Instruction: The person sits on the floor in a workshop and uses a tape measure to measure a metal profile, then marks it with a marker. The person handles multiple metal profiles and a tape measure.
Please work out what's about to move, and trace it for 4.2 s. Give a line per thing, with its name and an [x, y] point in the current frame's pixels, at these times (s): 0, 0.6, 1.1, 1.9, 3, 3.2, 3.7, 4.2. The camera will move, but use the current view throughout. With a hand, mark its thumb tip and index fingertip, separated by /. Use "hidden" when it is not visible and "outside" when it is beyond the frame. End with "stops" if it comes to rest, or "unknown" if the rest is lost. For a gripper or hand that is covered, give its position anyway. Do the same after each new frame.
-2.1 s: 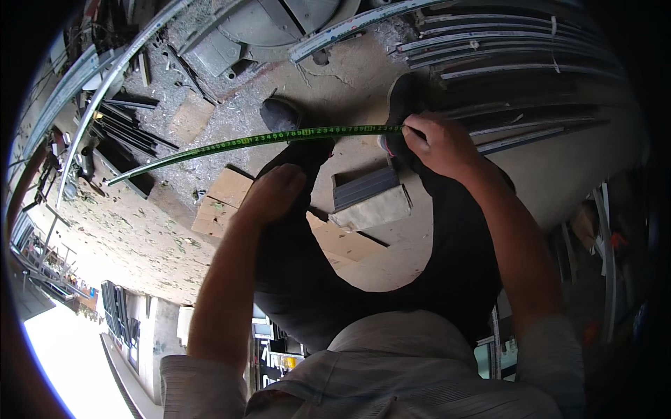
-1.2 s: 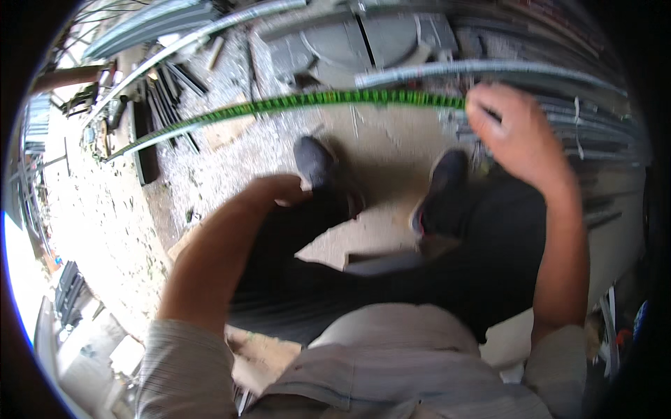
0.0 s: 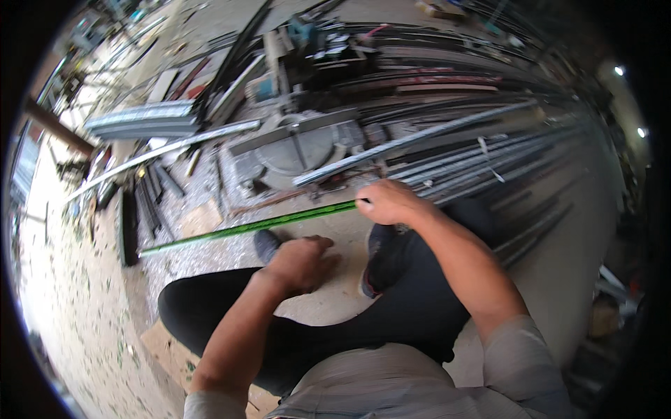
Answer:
tape measure with green blade: [366, 202] [367, 193] [365, 185] [370, 186] [365, 192] [367, 193] [365, 187] [354, 185]
left hand: [337, 260]/[327, 247] [386, 391]/[357, 334] [162, 227]/[147, 215] [278, 146]/[254, 143] [307, 220]/[310, 190] [298, 224]/[299, 195] [294, 221]/[294, 209] [226, 202]/[222, 193]
right hand: [363, 204]/[368, 205] [359, 196]/[360, 194] [356, 194]/[361, 192] [371, 195]/[376, 196] [362, 203]/[367, 203] [362, 205]/[366, 204] [362, 199]/[363, 198] [349, 196]/[348, 191]

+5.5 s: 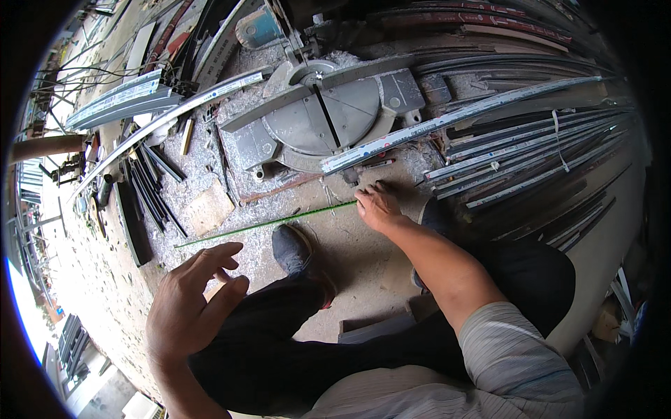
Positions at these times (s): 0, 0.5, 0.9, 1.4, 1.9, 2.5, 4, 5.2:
long metal profile with white printed film: [488, 105] [488, 105] [488, 105] [491, 104] [503, 110] [523, 104] [549, 107] [551, 107]
left hand: [244, 283]/[235, 249] [245, 276]/[235, 239] [246, 278]/[237, 241] [251, 277]/[245, 244] [265, 263]/[260, 230] [306, 234]/[292, 196] [355, 213]/[323, 207] [348, 205]/[316, 208]
right hand: [359, 205]/[359, 197] [360, 204]/[357, 195] [369, 182]/[378, 175] [376, 132]/[379, 144] [393, 131]/[393, 141] [403, 134]/[398, 152] [403, 142]/[393, 153] [433, 150]/[400, 139]

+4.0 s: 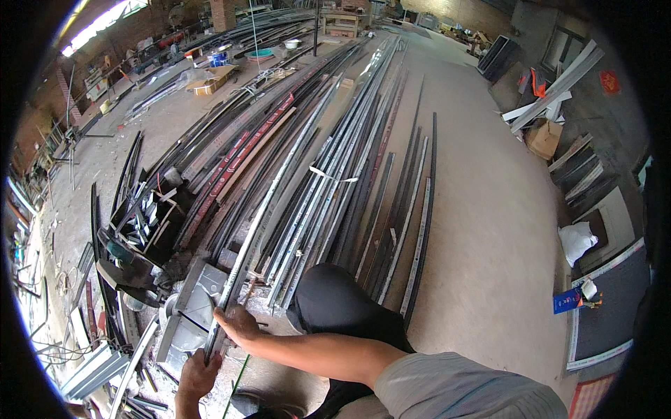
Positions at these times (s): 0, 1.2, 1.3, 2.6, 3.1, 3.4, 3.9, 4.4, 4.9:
long metal profile with white printed film: [273, 191] [280, 189] [280, 191] [270, 166] stops
right hand: [211, 310]/[226, 315] [219, 301]/[219, 307] [219, 302]/[219, 308] [232, 247]/[245, 259] [233, 249]/[244, 261] stops

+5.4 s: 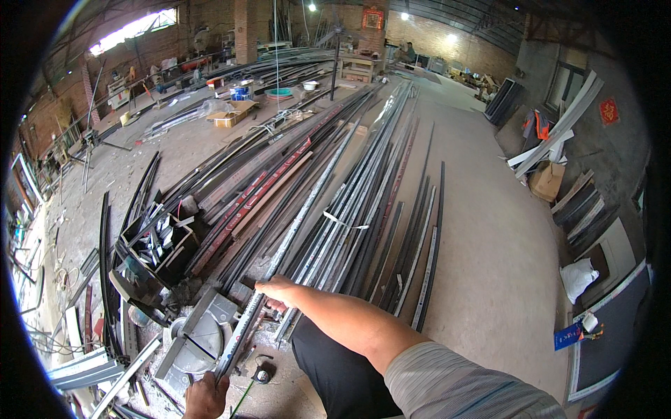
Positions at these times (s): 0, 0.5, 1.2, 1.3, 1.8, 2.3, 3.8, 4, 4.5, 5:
long metal profile with white printed film: [303, 211] [301, 211] [302, 214] [300, 214] [297, 217] [296, 218] [299, 214] [301, 214] [305, 211] [303, 226]
right hand: [253, 285]/[259, 295] [252, 285]/[259, 295] [253, 285]/[263, 296] [253, 284]/[265, 296] [255, 286]/[265, 296] [255, 286]/[268, 297] [255, 285]/[265, 296] [255, 284]/[264, 295] [258, 280]/[262, 293] [285, 325]/[296, 329]

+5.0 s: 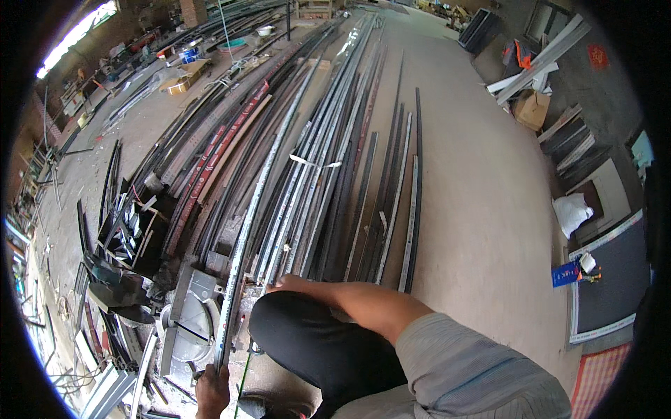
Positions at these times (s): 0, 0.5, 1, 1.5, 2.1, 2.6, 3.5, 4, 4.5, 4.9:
long metal profile with white printed film: [263, 178] [259, 182] [245, 183] [235, 192] [225, 199] [229, 199] [234, 202] [245, 191] [255, 188] [260, 187]
dark gray metal profile: [420, 186] [420, 186] [420, 186] [420, 186] [420, 186] [420, 186] [420, 186] [420, 186] [420, 186] [402, 190]
left hand: [225, 368]/[218, 376] [222, 366]/[216, 372] [205, 354]/[200, 358] [195, 345]/[191, 348] [182, 340]/[177, 339] [193, 343]/[189, 346] [198, 346]/[195, 348] [209, 354]/[205, 356] [223, 360]/[221, 363] [229, 365]/[226, 366]
right hand: [267, 289]/[281, 290] [337, 331]/[345, 335] [319, 286]/[323, 290] [282, 12]/[298, 15] outside/[302, 2] [287, 1]/[303, 6] [354, 247]/[360, 249] [360, 326]/[366, 331] [390, 320]/[403, 318] [396, 321]/[410, 321]

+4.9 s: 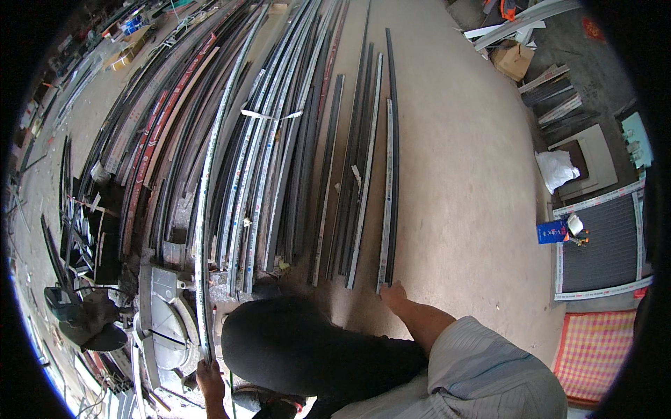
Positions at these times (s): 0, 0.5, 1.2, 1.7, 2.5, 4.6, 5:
dark gray metal profile: [396, 152] [397, 151] [396, 157] [392, 153] [389, 157] [385, 149] [384, 139]
left hand: [214, 361]/[212, 362] [210, 363]/[208, 366] [209, 363]/[208, 366] [211, 362]/[210, 365] [210, 361]/[210, 364] [228, 336]/[224, 337] [217, 334]/[212, 339]
right hand: [382, 286]/[396, 284] [381, 285]/[393, 285] [380, 283]/[384, 288] [378, 286]/[382, 286] [371, 287]/[379, 286] [363, 263]/[365, 273] [358, 255]/[361, 269]

